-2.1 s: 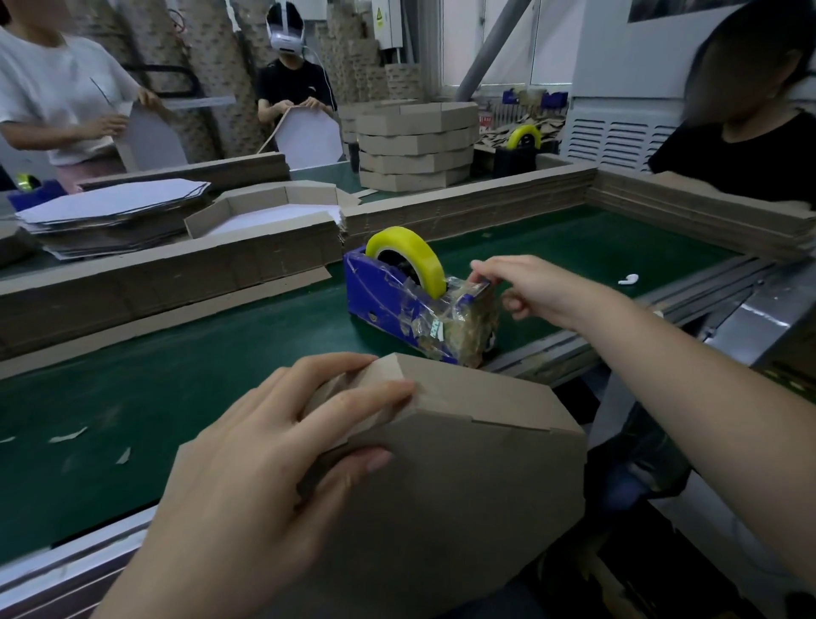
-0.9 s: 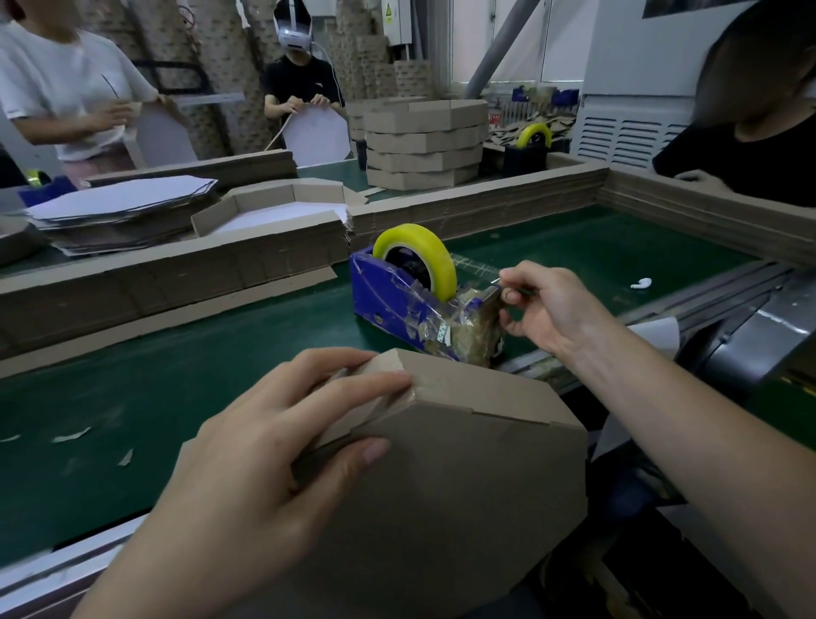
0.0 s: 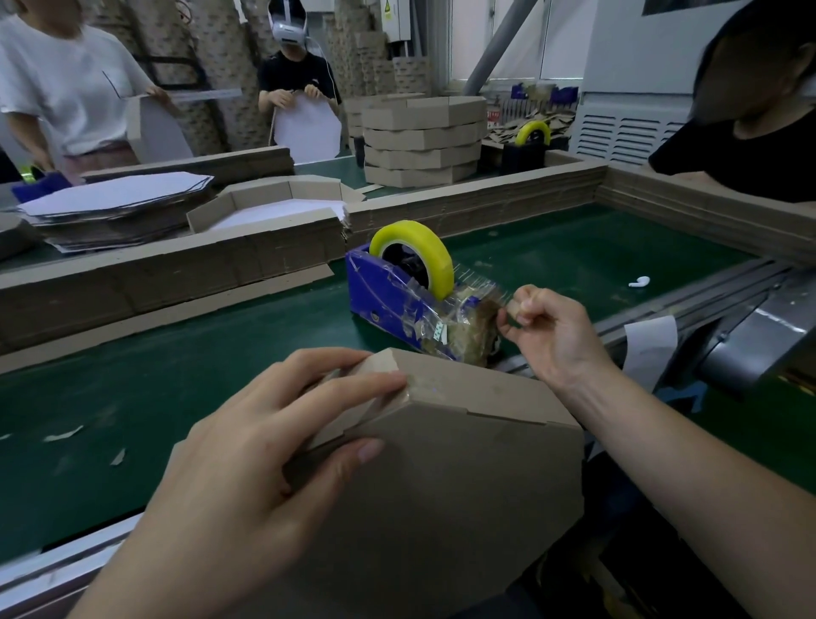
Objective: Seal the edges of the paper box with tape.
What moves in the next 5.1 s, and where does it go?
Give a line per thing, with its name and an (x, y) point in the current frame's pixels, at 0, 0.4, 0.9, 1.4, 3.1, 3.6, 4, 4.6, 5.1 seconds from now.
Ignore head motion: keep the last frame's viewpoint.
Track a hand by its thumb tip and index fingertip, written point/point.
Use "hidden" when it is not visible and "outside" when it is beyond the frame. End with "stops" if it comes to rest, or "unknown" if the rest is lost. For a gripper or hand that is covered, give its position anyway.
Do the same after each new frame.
octagonal brown cardboard box: (405, 488) (398, 492) (393, 498) (391, 504) (368, 510) (381, 527) (366, 544) (378, 517) (363, 517)
strip of clear tape: (485, 288) (498, 305) (413, 300) (389, 366) (257, 393) hidden hidden hidden hidden
left hand: (377, 444)/(409, 377) (374, 447)/(398, 377) (373, 459)/(357, 418) (373, 442)/(345, 402) (312, 456)/(330, 387) unknown
right hand: (517, 309)/(539, 309) (509, 319)/(520, 336) (411, 306)/(427, 321) (404, 374)/(412, 381) (485, 346)/(447, 354) (438, 403)/(436, 402) (390, 402)/(397, 398) (406, 388)/(387, 362) (405, 393)/(381, 373)

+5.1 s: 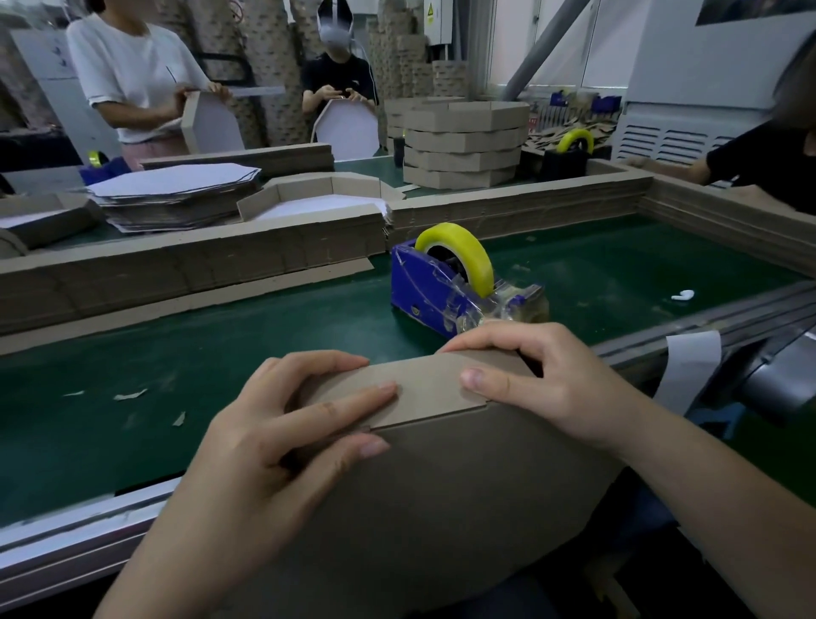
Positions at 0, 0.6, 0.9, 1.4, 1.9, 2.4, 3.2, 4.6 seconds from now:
octagonal brown cardboard box: (421, 485) (410, 482) (409, 482) (428, 479) (431, 485) (431, 481) stops
strip of clear tape: hidden hidden hidden hidden hidden (518, 267) (536, 281) (488, 367)
left hand: (381, 434)/(399, 380) (390, 443)/(398, 377) (424, 412)/(437, 368) (434, 404)/(446, 369) (436, 408)/(447, 369) (439, 404)/(450, 365) (443, 400)/(453, 361) (446, 400)/(437, 385)
right hand: (462, 376)/(436, 357) (443, 364)/(418, 350) (453, 365)/(427, 356) (494, 317)/(468, 322) (501, 289)/(506, 298) (531, 272)/(544, 275) (564, 300)/(588, 313) (484, 394)/(476, 420)

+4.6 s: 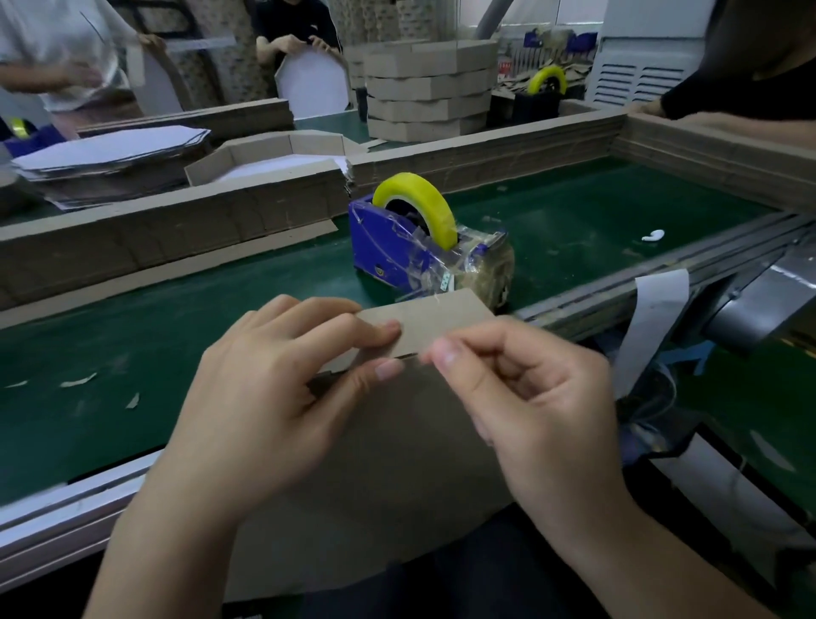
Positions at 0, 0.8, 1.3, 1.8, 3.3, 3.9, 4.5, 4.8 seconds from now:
octagonal brown cardboard box: (383, 440) (372, 442) (368, 447) (366, 446) (392, 435) (361, 450) (367, 440) (376, 442)
strip of clear tape: (431, 319) (412, 342) (407, 350) (407, 363) hidden hidden hidden hidden
left hand: (393, 359)/(389, 344) (379, 385)/(382, 352) (380, 396)/(383, 331) (396, 354)/(417, 346) (344, 413)/(333, 282) (388, 387)/(414, 340) (384, 378)/(410, 320) (373, 392)/(398, 344)
right hand: (427, 348)/(421, 377) (412, 359)/(401, 390) (414, 368)/(411, 413) (396, 393)/(397, 412) (504, 297)/(486, 308) (424, 336)/(412, 325) (414, 323)/(407, 320) (420, 329)/(405, 327)

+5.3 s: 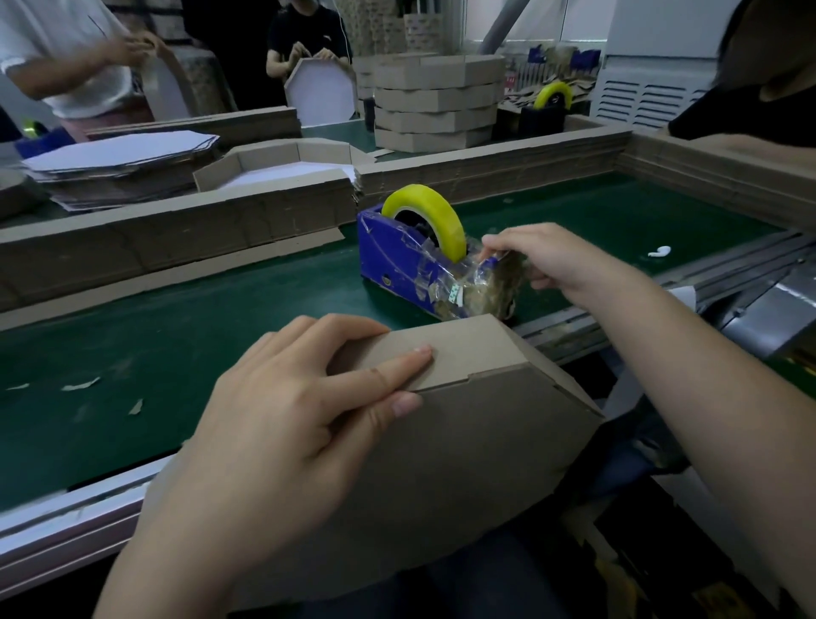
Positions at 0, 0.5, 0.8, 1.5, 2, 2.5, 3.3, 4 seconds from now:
octagonal brown cardboard box: (389, 457) (396, 454) (395, 453) (397, 453) (397, 450) (392, 453) (379, 462) (370, 473)
strip of clear tape: hidden (485, 228) (495, 226) (509, 267) (488, 261) (441, 359) (433, 382) hidden
left hand: (406, 388)/(428, 348) (406, 380)/(427, 344) (406, 378)/(427, 340) (411, 378)/(432, 340) (415, 375)/(412, 359) (408, 389)/(414, 360) (443, 358)/(420, 386) (418, 418)/(402, 348)
right hand: (483, 241)/(476, 263) (499, 234)/(504, 241) (512, 235)/(530, 245) (525, 281)/(544, 298) (493, 272)/(486, 281) (434, 375)/(428, 403) (437, 417)/(420, 438) (506, 347)/(477, 311)

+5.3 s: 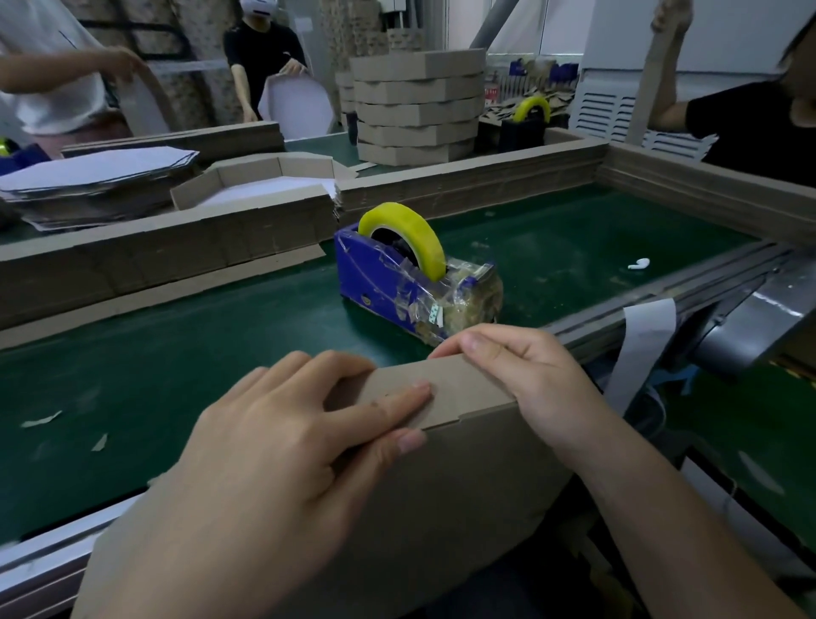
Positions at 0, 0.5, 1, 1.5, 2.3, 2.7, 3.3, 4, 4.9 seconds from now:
strip of clear tape: hidden hidden (464, 247) (483, 256) (498, 276) (433, 403) (428, 422) hidden hidden
left hand: (413, 425)/(431, 391) (414, 432)/(432, 394) (419, 432)/(433, 395) (412, 432)/(430, 393) (430, 421)/(413, 419) (408, 438)/(407, 420) (405, 436)/(433, 408) (428, 428)/(396, 412) (455, 439)/(424, 368)
right hand: (460, 334)/(429, 364) (458, 257)/(455, 277) (474, 249)/(485, 252) (507, 267)/(529, 272) (500, 309)/(505, 319) (427, 427)/(425, 436) (439, 483)/(411, 467) (508, 390)/(490, 407) (444, 373)/(409, 359)

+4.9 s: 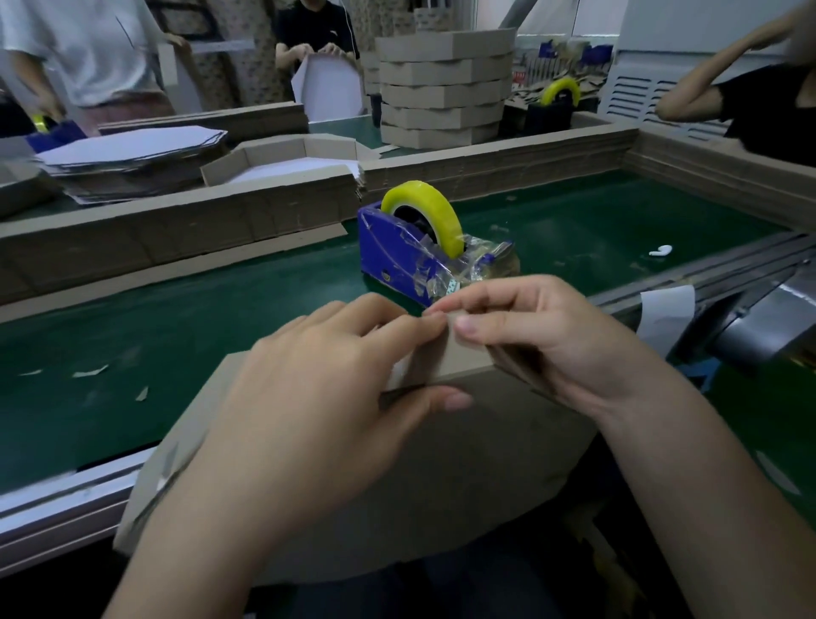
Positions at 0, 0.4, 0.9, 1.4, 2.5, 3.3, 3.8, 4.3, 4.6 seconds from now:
octagonal brown cardboard box: (376, 453) (419, 495) (398, 473) (395, 467) (396, 457) stops
strip of clear tape: hidden hidden hidden (479, 221) (509, 248) (430, 305) (434, 320) (430, 327) (428, 326)
left hand: (469, 391)/(442, 332) (447, 392)/(433, 322) (419, 349)/(402, 294) (423, 343)/(404, 292) (415, 353)/(394, 309) (406, 365)/(413, 308) (416, 366)/(420, 333) (418, 370)/(409, 347) (416, 368)/(405, 350)
right hand: (460, 335)/(429, 323) (426, 325)/(409, 314) (491, 231)/(487, 248) (488, 224)/(488, 230) (517, 255)/(527, 266) (435, 307)/(454, 322) (446, 322)/(499, 337) (483, 233)/(486, 252) (482, 239)/(482, 246)

